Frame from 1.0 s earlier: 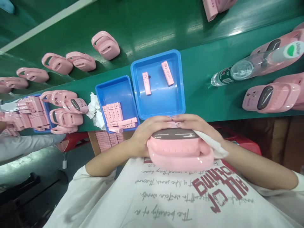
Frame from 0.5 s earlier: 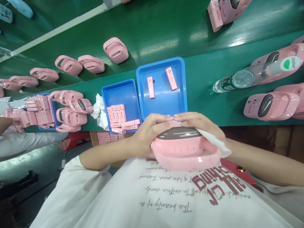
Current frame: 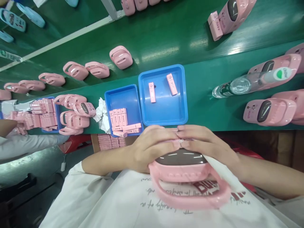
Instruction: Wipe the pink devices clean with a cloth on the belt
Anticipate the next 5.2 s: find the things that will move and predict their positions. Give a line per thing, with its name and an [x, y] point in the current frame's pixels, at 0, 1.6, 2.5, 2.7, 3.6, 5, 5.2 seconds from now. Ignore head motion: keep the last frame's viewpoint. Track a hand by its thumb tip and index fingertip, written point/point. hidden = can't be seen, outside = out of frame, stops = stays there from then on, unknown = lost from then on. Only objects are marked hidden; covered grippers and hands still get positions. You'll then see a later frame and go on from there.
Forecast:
white cloth: [221, 170] [167, 52] [176, 76] [175, 75] outside [254, 76] [284, 55]
pink speaker with handle: [121, 58] [119, 51] [109, 52] [110, 60] [134, 112] [143, 116] [143, 118]
small pink microphone: [171, 84] [163, 45] [172, 40] stops
left hand: [170, 161]/[183, 141] [132, 62]/[116, 56] [148, 94]/[113, 66] [155, 107]/[117, 73] [154, 128]/[157, 93] [147, 92]/[164, 92] [148, 96]/[162, 90]
right hand: [195, 152]/[182, 138] [162, 55]/[167, 53] [176, 70]/[176, 81] [174, 74]/[173, 86] [299, 66]/outside [255, 72]/[256, 66] [277, 57]/[266, 64]

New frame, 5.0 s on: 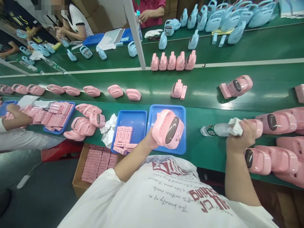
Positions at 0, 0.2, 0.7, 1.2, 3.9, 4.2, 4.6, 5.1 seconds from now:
white cloth: [236, 127] [249, 118] [181, 120] [190, 113] [229, 99] [231, 111] [255, 110] [170, 120]
pink speaker with handle: [168, 129] [169, 130] [172, 132] [176, 135] [214, 104] [221, 116] [224, 118] [224, 118]
pink speaker with handle: [133, 94] [133, 94] [133, 94] [133, 94] [133, 94] [145, 95] [145, 92] [160, 113]
right hand: [235, 124]/[236, 121] [245, 119]/[241, 121] [174, 140]/[173, 123] [189, 115]/[176, 116] [222, 104]/[229, 108] [223, 114]/[230, 117] [248, 101]/[252, 112] [166, 131]/[163, 119]

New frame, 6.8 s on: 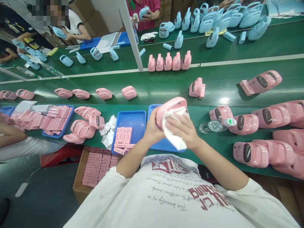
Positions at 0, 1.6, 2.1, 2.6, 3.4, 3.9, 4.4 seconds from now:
white cloth: [173, 127] [194, 132] [202, 110] [174, 135] [202, 118] [212, 113] [189, 118]
pink speaker with handle: [170, 113] [169, 125] [178, 118] [172, 115] [180, 123] [183, 122] [173, 124]
left hand: [175, 131]/[162, 109] [171, 142]/[165, 115] [161, 110]/[174, 113] [159, 112]/[173, 114] [177, 136]/[168, 113] [184, 138]/[172, 112] [173, 137]/[170, 115]
right hand: [173, 133]/[166, 124] [182, 147]/[186, 127] [204, 117]/[192, 107] [169, 143]/[170, 134] [209, 112]/[192, 112] [202, 114]/[196, 112] [180, 126]/[176, 118]

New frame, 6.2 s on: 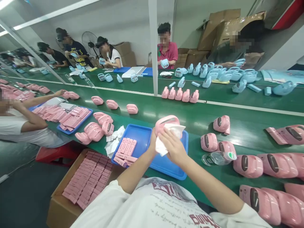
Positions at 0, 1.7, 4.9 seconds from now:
white cloth: [169, 136] [234, 143] [147, 136]
pink speaker with handle: [166, 126] [144, 142] hidden
left hand: [172, 137]/[169, 128] [134, 151]/[144, 141] unknown
right hand: [165, 143]/[158, 134] [232, 143]/[236, 140] [143, 145]/[144, 130]

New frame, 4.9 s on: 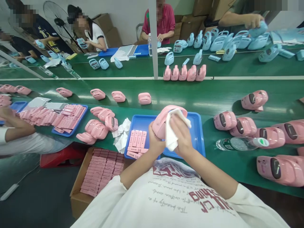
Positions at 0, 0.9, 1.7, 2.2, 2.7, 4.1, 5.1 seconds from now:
white cloth: [173, 128] [174, 122] [172, 132] [170, 137] [189, 117] [178, 125] [212, 103]
pink speaker with handle: hidden [159, 126] [162, 117] [164, 118] [169, 118] [169, 126] [207, 104]
right hand: [167, 139]/[169, 122] [187, 127]/[174, 109] unknown

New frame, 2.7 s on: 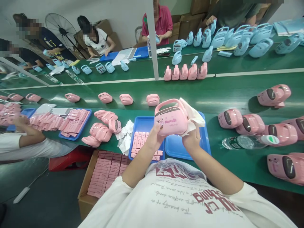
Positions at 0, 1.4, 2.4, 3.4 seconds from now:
white cloth: [192, 117] [181, 126] [215, 101] [209, 90]
pink speaker with handle: [171, 118] [172, 127] [210, 103] [192, 95]
pink speaker with handle: [152, 99] [152, 99] [152, 99] [158, 80]
small pink microphone: hidden hidden [180, 120] [179, 97]
left hand: [160, 122]/[167, 119] [176, 137]/[169, 112] [182, 130]/[183, 121] [156, 100]/[158, 98]
right hand: [187, 124]/[183, 111] [180, 125]/[177, 119] [217, 96]/[217, 99] [212, 84]/[207, 87]

